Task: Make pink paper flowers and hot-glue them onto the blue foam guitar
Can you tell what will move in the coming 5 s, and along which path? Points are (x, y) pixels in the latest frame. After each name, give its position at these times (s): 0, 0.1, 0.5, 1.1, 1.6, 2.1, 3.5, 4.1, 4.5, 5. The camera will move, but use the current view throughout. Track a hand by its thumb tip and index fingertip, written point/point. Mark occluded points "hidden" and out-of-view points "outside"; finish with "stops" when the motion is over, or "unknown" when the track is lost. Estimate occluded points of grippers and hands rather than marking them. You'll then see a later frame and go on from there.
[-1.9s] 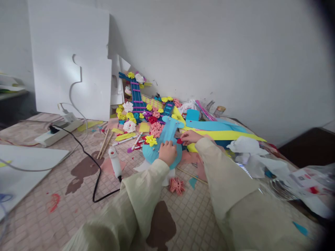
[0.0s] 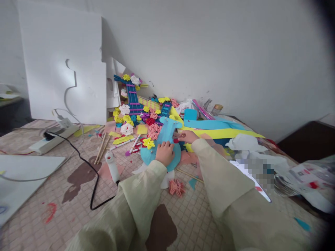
thin wooden stick: (205, 166) (205, 166) (205, 166) (201, 160) (204, 155) (180, 143) (182, 144) (202, 162) hidden hidden
left hand: (174, 152)/(174, 148) (174, 152)/(174, 148) (172, 154)/(173, 150) (172, 154)/(172, 150) (172, 154)/(172, 150) (172, 154)/(172, 149) (172, 154)/(172, 150) (175, 157)/(174, 154) (158, 221)/(157, 220) (97, 198)/(99, 199)
right hand: (178, 139)/(178, 138) (181, 144)/(181, 144) (190, 178)/(191, 179) (198, 158)/(199, 161) (202, 156)/(199, 154) (181, 144)/(182, 141) (183, 145)/(183, 145) (205, 166)/(204, 166) (182, 173)/(189, 182) (115, 179)/(122, 175)

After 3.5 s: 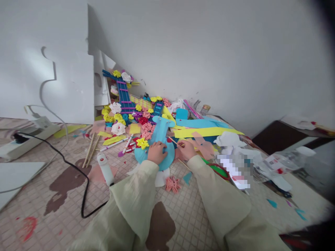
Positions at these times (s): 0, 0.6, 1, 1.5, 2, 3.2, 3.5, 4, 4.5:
white hot glue gun: (105, 168) (105, 168) (105, 168) (105, 168) (132, 174) hidden hidden (200, 164) (192, 163)
thin wooden stick: (175, 142) (195, 158) hidden hidden hidden hidden hidden hidden hidden
left hand: (167, 153)/(166, 149) (170, 155)/(169, 152) (161, 218)/(159, 217) (89, 205)/(91, 206) (59, 184)/(65, 179) unknown
right hand: (176, 144)/(176, 143) (198, 162)/(197, 163) (179, 170)/(185, 178) (110, 181)/(117, 177) (119, 192)/(122, 186) unknown

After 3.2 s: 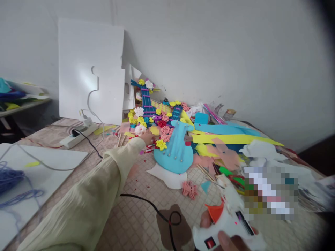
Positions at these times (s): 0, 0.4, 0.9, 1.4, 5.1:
white hot glue gun: hidden hidden (222, 170) (212, 169) hidden
red paper petal: hidden hidden (163, 145) (163, 150) (160, 181)

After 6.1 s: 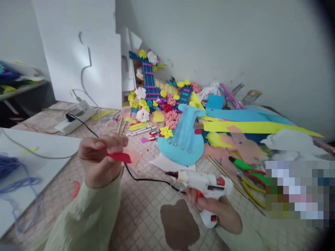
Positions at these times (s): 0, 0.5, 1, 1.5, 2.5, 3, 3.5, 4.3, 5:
white hot glue gun: (203, 185) (146, 125) (121, 128) (115, 133) stops
red paper petal: (120, 158) outside (1, 248) (76, 204) (202, 168) (206, 139) (198, 132) stops
left hand: (115, 161)/(101, 153) outside outside (73, 205)/(70, 188) (164, 165)/(164, 155) (197, 143)/(198, 143) (195, 143)/(196, 144) stops
right hand: (198, 197)/(193, 202) (121, 137)/(126, 144) (113, 134)/(117, 131) (111, 144)/(114, 141) (208, 165)/(207, 163) (210, 133)/(205, 132) (204, 131)/(200, 131) (206, 135)/(202, 134) (206, 135)/(204, 135)

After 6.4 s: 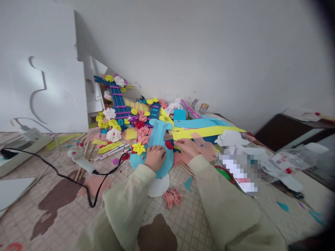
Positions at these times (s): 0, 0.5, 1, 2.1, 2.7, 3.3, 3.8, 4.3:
thin wooden stick: hidden hidden (194, 175) (173, 155) (171, 155) (172, 155) (192, 161) (188, 164)
left hand: (165, 154)/(166, 154) (165, 154)/(167, 154) (165, 155)/(167, 154) (165, 155)/(164, 156) (165, 155)/(164, 156) (165, 155)/(164, 155) (165, 156)/(165, 156) (169, 180)/(170, 174)
right hand: (177, 140)/(177, 139) (193, 176)/(193, 177) (200, 182)/(197, 183) (178, 164)/(175, 163) (175, 166)/(172, 166) (176, 164)/(172, 164) (195, 164)/(192, 163) (175, 207)/(170, 196)

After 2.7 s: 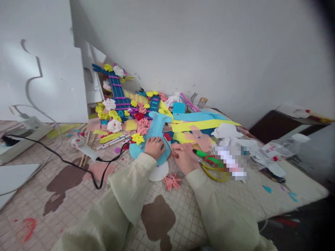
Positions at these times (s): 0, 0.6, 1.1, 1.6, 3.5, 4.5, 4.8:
white hot glue gun: (85, 149) (85, 149) (85, 149) (85, 149) (142, 154) (179, 168) (181, 163)
pink paper flower: (172, 182) (172, 182) (172, 182) (172, 182) (57, 197) (135, 160) (141, 162)
thin wooden stick: (170, 146) (170, 146) (189, 151) (186, 154) (186, 154) (186, 154) hidden
left hand: (165, 145)/(163, 146) (165, 145)/(163, 145) (164, 145)/(164, 146) (168, 166)/(169, 161) (6, 220)/(70, 173) (134, 168)/(138, 150) (146, 173)/(135, 149)
right hand: (174, 155)/(171, 155) (174, 153)/(171, 153) (193, 153)/(190, 153) (174, 188)/(170, 179) (134, 175)/(133, 177) (168, 176)/(165, 180) (171, 169)/(168, 171)

